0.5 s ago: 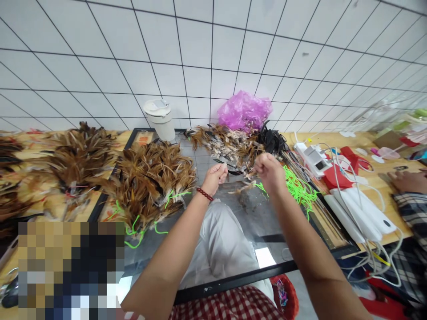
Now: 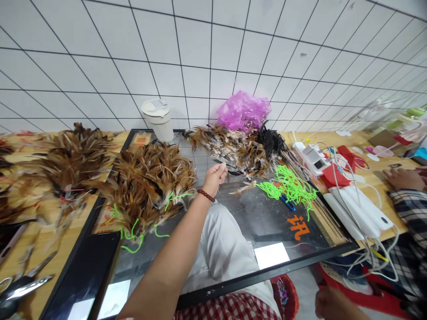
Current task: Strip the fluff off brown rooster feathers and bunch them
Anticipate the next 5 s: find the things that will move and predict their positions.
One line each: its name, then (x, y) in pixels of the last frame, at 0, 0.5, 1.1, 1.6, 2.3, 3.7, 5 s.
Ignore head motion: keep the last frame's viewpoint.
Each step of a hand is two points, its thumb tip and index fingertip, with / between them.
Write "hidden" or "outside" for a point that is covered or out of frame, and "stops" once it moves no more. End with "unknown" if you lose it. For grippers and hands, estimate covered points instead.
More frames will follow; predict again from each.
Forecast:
brown feather with pale fluff: (244, 188) (244, 188) (244, 188) (244, 188) (244, 188) (244, 188) (225, 182)
left hand: (227, 165)/(225, 172) (224, 163)/(223, 170) (221, 161)/(221, 169) (216, 159)/(217, 167) stops

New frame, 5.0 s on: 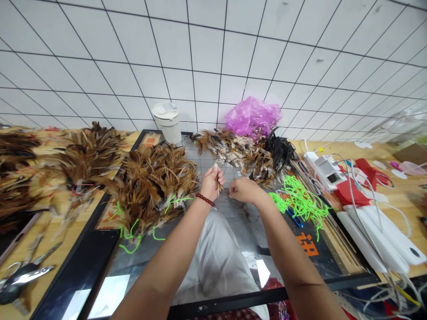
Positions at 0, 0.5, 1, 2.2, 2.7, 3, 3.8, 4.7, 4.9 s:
small bunch of brown feathers: (218, 179) (221, 180) (224, 181) (227, 180) (228, 179) (228, 179) (228, 183) (223, 183) (223, 182)
blue-handled snips: (295, 219) (295, 219) (295, 219) (295, 219) (295, 219) (295, 219) (295, 219) (295, 219) (283, 207)
left hand: (218, 164)/(219, 171) (223, 167)/(222, 172) (226, 169)/(226, 177) (231, 171)/(230, 179) (230, 172)/(231, 179) (231, 173)/(232, 179) (234, 178)/(232, 183) (229, 173)/(227, 179) (228, 172)/(226, 178)
right hand: (232, 194)/(232, 193) (229, 185)/(227, 187) (231, 176)/(227, 176) (236, 173)/(232, 172) (233, 173)/(231, 174) (234, 173)/(232, 175) (230, 176)/(229, 177) (295, 218)/(296, 217) (301, 220)/(302, 224)

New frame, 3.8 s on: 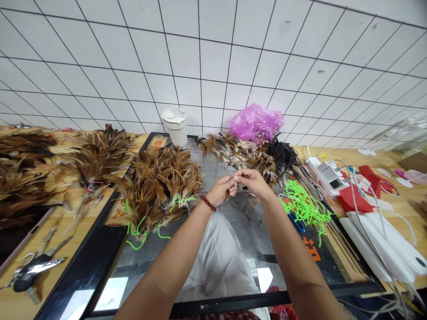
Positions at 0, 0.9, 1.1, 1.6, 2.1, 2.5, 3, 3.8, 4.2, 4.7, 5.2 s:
small bunch of brown feathers: (232, 185) (226, 186) (227, 185) (226, 185) (236, 186) (236, 186) (239, 189) (228, 186) (225, 184) (224, 183) (225, 178)
blue-handled snips: (298, 224) (298, 224) (286, 211) (260, 184) (249, 186) (249, 187) (248, 188) (274, 205) (279, 207) (287, 210) (287, 210)
left hand: (237, 180)/(235, 185) (233, 176)/(230, 181) (231, 175)/(229, 181) (231, 175)/(229, 180) (240, 181)/(241, 185) (242, 182)/(242, 186) (242, 184)/(243, 188) (234, 175)/(234, 180) (229, 172)/(229, 176) stops
right hand: (233, 178)/(233, 179) (297, 222)/(298, 222) (302, 225)/(303, 229) (265, 192)/(261, 187) (251, 189)/(245, 184) (248, 191)/(243, 188) (248, 190)/(243, 195) (274, 206)/(270, 202) (269, 202)/(265, 195) (248, 175)/(248, 176) (233, 177)/(232, 178)

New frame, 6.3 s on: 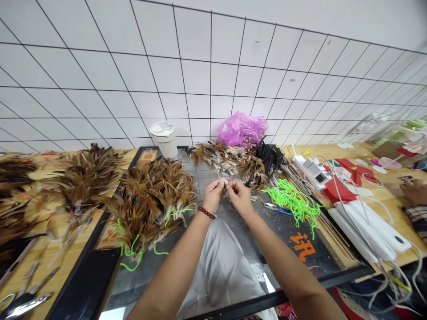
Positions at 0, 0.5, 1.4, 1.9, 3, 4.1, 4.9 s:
small bunch of brown feathers: (223, 188) (222, 188) (227, 193) (222, 190) (233, 194) (231, 195) (229, 187)
left hand: (225, 182)/(228, 180) (225, 181)/(226, 183) (231, 186)/(231, 192) (223, 179)/(223, 185) (235, 188)/(236, 194) (237, 189)/(237, 194) (237, 187)/(236, 180)
right hand: (227, 186)/(227, 189) (228, 187)/(226, 187) (231, 184)/(230, 183) (238, 212)/(237, 216) (243, 195)/(240, 194) (241, 193)/(234, 182) (264, 180)/(263, 183)

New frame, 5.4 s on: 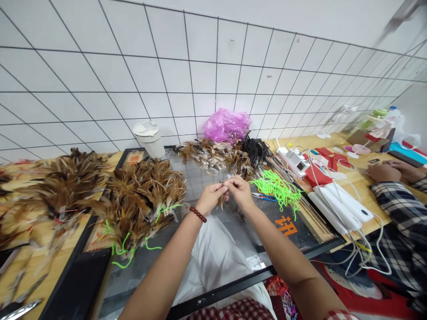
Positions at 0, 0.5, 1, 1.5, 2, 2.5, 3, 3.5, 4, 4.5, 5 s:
small bunch of brown feathers: (223, 193) (197, 187) (201, 184) (202, 186) (205, 187) (203, 187) (204, 189) (205, 188) (208, 185) (210, 186) (212, 187)
blue-handled snips: (265, 197) (265, 197) (265, 197) (265, 197) (265, 197) (265, 197) (259, 195) (253, 199) (214, 180) stops
left hand: (229, 187)/(229, 192) (198, 176)/(200, 179) (203, 176)/(206, 179) (204, 177)/(206, 181) (209, 180)/(209, 185) (206, 178)/(208, 184) (206, 178)/(208, 183) (207, 178)/(208, 183) (211, 179)/(213, 183) (213, 183)/(216, 185) (214, 183)/(217, 186)
right hand: (225, 183)/(224, 187) (206, 173)/(207, 172) (203, 177)/(205, 179) (206, 172)/(205, 171) (205, 179)/(203, 180) (212, 167)/(213, 170) (264, 197)/(264, 198) (255, 200)/(255, 200) (217, 184)/(212, 182) stops

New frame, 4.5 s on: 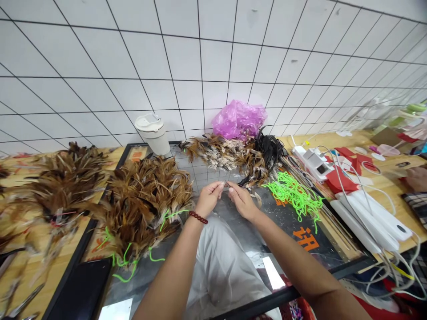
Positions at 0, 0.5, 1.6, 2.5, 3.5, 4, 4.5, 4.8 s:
blue-handled snips: (228, 186) (229, 187) (299, 226) stops
dark curved feather: (244, 181) (244, 181) (244, 181) (244, 181) (244, 181) (244, 181) (244, 181) (236, 188)
left hand: (224, 186)/(227, 188) (226, 187)/(228, 189) (222, 182)/(223, 186) (218, 180)/(220, 184) (228, 186)/(227, 192) (233, 191)/(230, 199) (219, 180)/(219, 186) (223, 183)/(223, 189)
right hand: (230, 190)/(223, 184) (230, 190)/(223, 186) (257, 197)/(260, 201) (220, 186)/(223, 189) (230, 183)/(229, 182) (228, 186)/(229, 190) (248, 195)/(246, 194) (241, 182)/(237, 180)

